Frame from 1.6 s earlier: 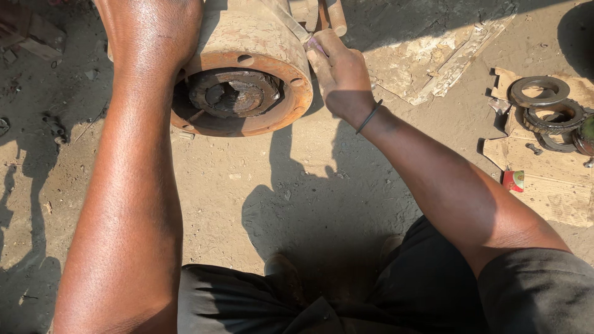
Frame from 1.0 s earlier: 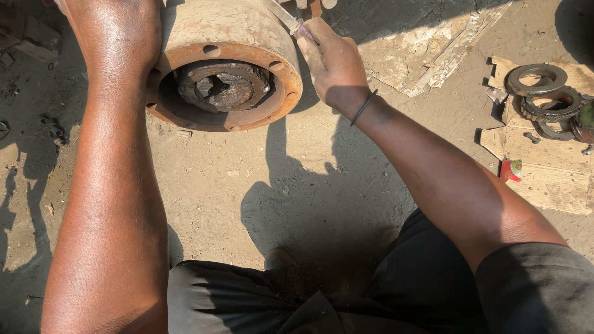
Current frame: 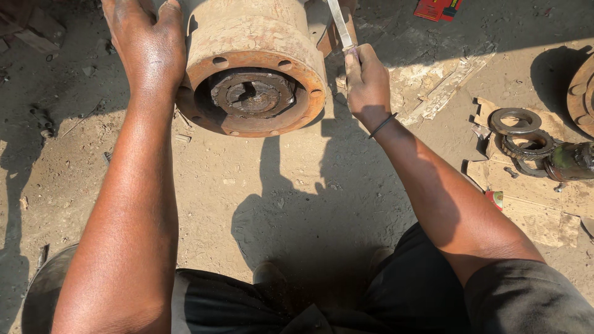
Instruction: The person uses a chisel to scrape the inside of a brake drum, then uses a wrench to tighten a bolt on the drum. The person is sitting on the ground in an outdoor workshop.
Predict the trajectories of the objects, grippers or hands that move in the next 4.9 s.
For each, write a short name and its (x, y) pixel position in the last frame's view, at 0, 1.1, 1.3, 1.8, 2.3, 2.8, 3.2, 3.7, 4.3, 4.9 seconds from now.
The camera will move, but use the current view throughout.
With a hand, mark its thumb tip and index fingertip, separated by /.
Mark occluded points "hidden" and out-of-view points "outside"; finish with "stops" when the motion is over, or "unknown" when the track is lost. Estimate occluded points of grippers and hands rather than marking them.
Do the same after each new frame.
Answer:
rusty metal wheel hub with studs: (251, 59) (259, 65) (262, 66) (261, 66) (259, 67) (261, 68) (260, 68) (259, 68) (248, 59) (243, 40)
scraping knife with purple handle: (347, 42) (339, 50) (338, 48) (337, 45) (337, 52) (336, 43) (332, 35) (353, 34) (325, 65) (327, 62)
left hand: (169, 7)/outside (175, 8)/(175, 22) (177, 12)/(177, 23) (174, 15)/(177, 25) stops
right hand: (349, 56)/(352, 62) (335, 61)/(337, 67) (332, 58)/(334, 63) (331, 54)/(336, 59) (331, 73)/(334, 73) (331, 51)/(336, 58) (329, 47)/(332, 43) (356, 44)/(359, 42) (336, 97)/(333, 83) (335, 81)/(338, 53)

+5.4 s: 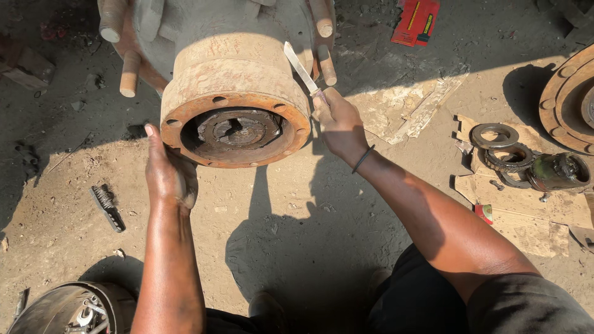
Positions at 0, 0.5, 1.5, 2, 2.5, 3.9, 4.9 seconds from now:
rusty metal wheel hub with studs: (232, 74) (229, 90) (226, 111) (236, 97) (233, 89) (236, 87) (239, 91)
scraping knife with purple handle: (310, 82) (271, 167) (309, 146) (342, 76) (300, 65) (310, 71) (300, 67)
left hand: (145, 122)/(172, 110) (152, 136)/(196, 119) (192, 133)/(160, 115) (195, 130)/(169, 115) (202, 120)/(163, 98) (193, 126)/(179, 118) (195, 123)/(174, 106)
right hand: (320, 104)/(319, 100) (276, 167)/(275, 176) (306, 155)/(313, 158) (345, 93)/(351, 108) (311, 76)/(321, 88) (320, 81)/(326, 90) (313, 76)/(322, 83)

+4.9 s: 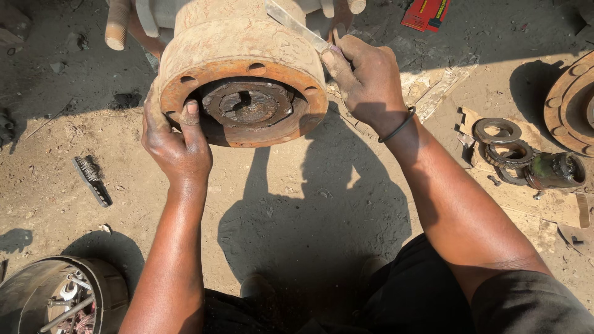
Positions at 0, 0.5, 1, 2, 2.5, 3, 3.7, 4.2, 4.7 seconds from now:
left hand: (191, 98)/(166, 76) (195, 106)/(178, 95) (190, 104)/(155, 81) (187, 97)/(165, 75) (190, 103)/(172, 83) (176, 103)/(157, 75) (178, 105)/(177, 91) (179, 111)/(175, 92) (182, 111)/(182, 93)
right hand: (328, 50)/(336, 59) (325, 48)/(337, 62) (330, 51)/(340, 66) (331, 48)/(331, 45) (332, 49)/(342, 63) (329, 51)/(338, 62) (333, 47)/(340, 59) (332, 45)/(343, 63) (327, 47)/(335, 63)

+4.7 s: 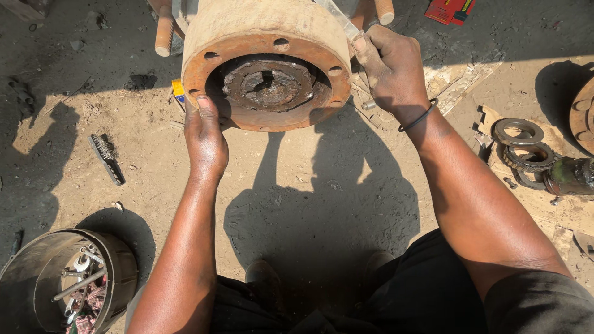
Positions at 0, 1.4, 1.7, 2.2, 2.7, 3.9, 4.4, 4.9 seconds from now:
scraping knife with purple handle: (348, 26) (349, 33) (348, 30) (344, 29) (342, 28) (342, 38) (348, 31) (346, 32)
left hand: (204, 98)/(204, 80) (197, 88)/(194, 66) (199, 94)/(201, 77) (187, 93)/(201, 82) (184, 86)/(189, 62) (190, 89)/(181, 54) (194, 89)/(188, 61) (197, 85)/(200, 73)

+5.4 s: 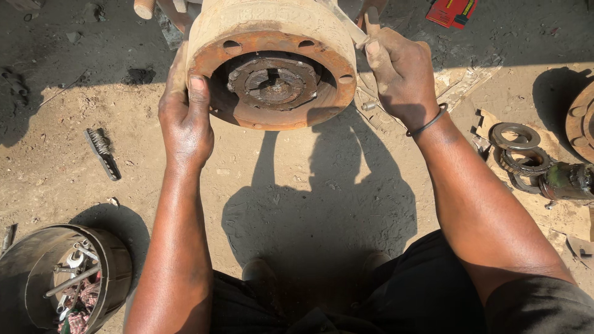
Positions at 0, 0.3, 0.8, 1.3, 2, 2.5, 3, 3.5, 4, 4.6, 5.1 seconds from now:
left hand: (202, 82)/(192, 53) (194, 84)/(184, 49) (197, 82)/(191, 53) (196, 89)/(193, 58) (197, 75)/(187, 47) (196, 81)/(185, 52) (197, 83)/(193, 61) (205, 81)/(189, 54) (203, 76)/(190, 49) (200, 87)/(198, 67) (191, 78)/(183, 49)
right hand: (360, 45)/(358, 50) (361, 44)/(358, 53) (363, 43)/(372, 57) (363, 41)/(371, 61) (361, 49)/(372, 65) (362, 45)/(371, 60) (364, 45)/(370, 58) (360, 42)/(371, 64) (362, 47)/(364, 59) (358, 40)/(367, 60) (355, 47)/(364, 65)

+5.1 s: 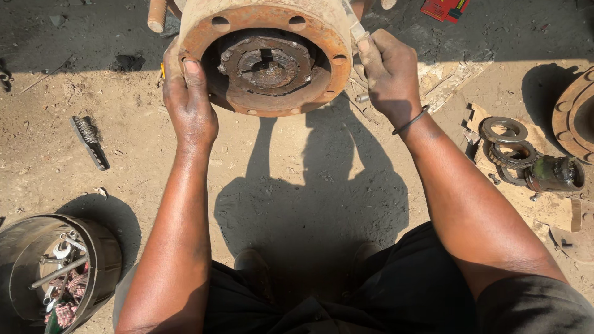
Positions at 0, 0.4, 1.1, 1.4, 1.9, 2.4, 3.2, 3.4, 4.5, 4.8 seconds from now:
scraping knife with purple handle: (357, 30) (356, 40) (358, 34) (357, 36) (355, 45) (357, 36) (354, 39) (352, 31) stops
left hand: (194, 74)/(186, 44) (200, 79)/(196, 52) (202, 81)/(201, 57) (205, 91)/(210, 72) (202, 78)/(191, 49) (205, 75)/(193, 51) (217, 94)/(226, 95) (224, 98)/(234, 101) (203, 98)/(200, 84) (193, 94)/(196, 77)
right hand: (359, 46)/(367, 64) (359, 43)/(365, 60) (357, 43)/(357, 53) (358, 45)/(363, 60) (358, 51)/(360, 63) (358, 53)/(362, 69) (360, 45)/(363, 61) (358, 47)/(360, 55) (354, 50)/(360, 63) (353, 49)/(359, 63)

